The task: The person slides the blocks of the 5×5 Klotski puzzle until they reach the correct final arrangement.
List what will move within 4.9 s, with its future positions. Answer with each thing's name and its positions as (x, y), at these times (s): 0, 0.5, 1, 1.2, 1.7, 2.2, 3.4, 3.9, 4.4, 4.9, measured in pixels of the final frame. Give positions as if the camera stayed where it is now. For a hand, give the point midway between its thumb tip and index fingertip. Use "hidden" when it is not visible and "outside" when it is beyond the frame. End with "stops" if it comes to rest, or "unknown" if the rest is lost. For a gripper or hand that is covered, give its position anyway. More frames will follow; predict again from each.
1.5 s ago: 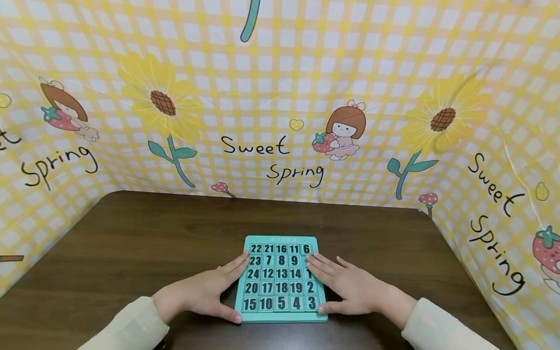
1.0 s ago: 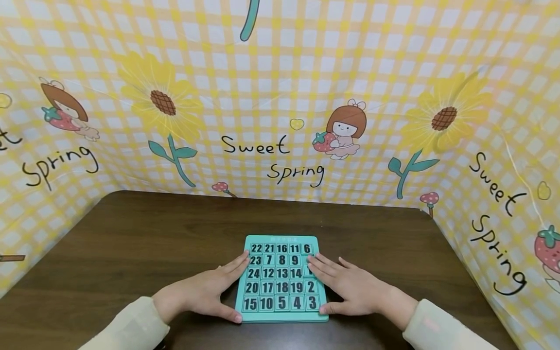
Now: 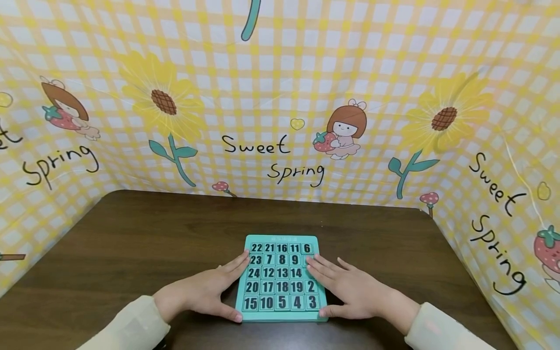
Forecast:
teal number 2 tile: (311, 287) (311, 286) (310, 274) stops
teal number 3 tile: (312, 302) (312, 302) (312, 302) (312, 302) (312, 302) (313, 300) (310, 286) stops
teal number 4 tile: (297, 302) (297, 302) (297, 302) (297, 302) (297, 302) (297, 302) (298, 302) (310, 302) hidden hidden
right hand: (302, 286) (305, 299) (303, 287) (303, 286) (310, 314) (314, 320) (298, 323) (308, 323) (299, 324) (284, 324)

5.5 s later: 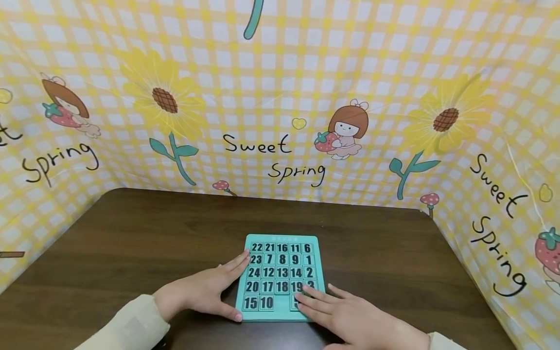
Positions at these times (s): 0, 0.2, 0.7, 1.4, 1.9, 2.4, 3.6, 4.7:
teal number 10 tile: (266, 303) (266, 303) (266, 303) (281, 303) hidden hidden hidden (282, 303)
teal number 15 tile: (250, 303) (250, 303) (250, 303) (250, 303) (250, 303) (253, 303) (267, 303) (267, 303)
teal number 20 tile: (252, 287) (252, 287) (252, 287) (252, 287) (252, 287) (252, 287) (252, 288) (251, 302)
right hand: (296, 324) (289, 322) (271, 322) (286, 322) (262, 322) (259, 322) (255, 308) (252, 298)

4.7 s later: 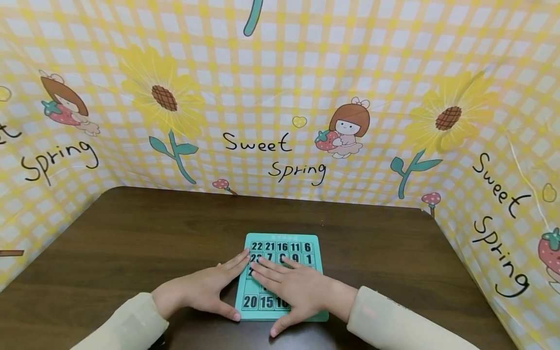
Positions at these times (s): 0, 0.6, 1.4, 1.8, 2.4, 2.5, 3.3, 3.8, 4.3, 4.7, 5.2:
teal number 24 tile: (252, 273) (252, 282) stops
teal number 23 tile: (255, 259) (255, 259) (254, 258) (255, 261) (254, 272) stops
teal number 22 tile: (256, 247) (256, 247) (256, 247) (256, 247) (256, 247) (256, 247) (256, 250) (256, 258) stops
teal number 21 tile: (270, 247) (270, 247) (270, 247) (270, 247) (270, 247) (270, 247) (270, 247) (270, 247) (270, 246) (264, 246) (258, 246)
right hand: (252, 297) (249, 307) (254, 280) (252, 283) (253, 292) (253, 288) (250, 269) (251, 282) (264, 265) unknown

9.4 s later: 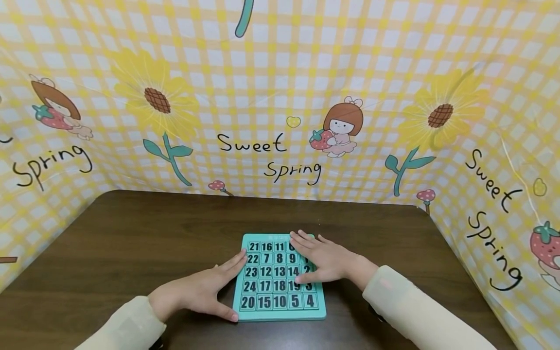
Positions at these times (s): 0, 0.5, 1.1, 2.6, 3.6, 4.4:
teal number 1 tile: (305, 259) (305, 259) hidden (304, 247) stops
teal number 2 tile: (307, 271) (307, 271) (307, 271) hidden (305, 258) (305, 258)
teal number 3 tile: (308, 286) (308, 286) (308, 286) (308, 286) (308, 285) (307, 274)

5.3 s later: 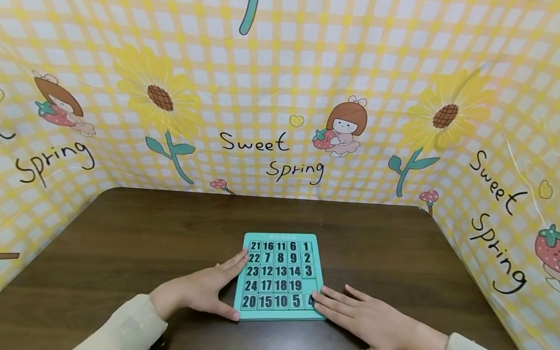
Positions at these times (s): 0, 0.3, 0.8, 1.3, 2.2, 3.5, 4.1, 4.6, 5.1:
teal number 4 tile: (312, 301) (311, 296) (310, 286) stops
teal number 15 tile: (266, 301) (266, 301) (266, 301) (266, 301) (266, 301) (265, 301) (279, 302) hidden hidden
right hand: (318, 329) (317, 321) (310, 314) (301, 326) (288, 322) (274, 322) (282, 322) (275, 322) unknown

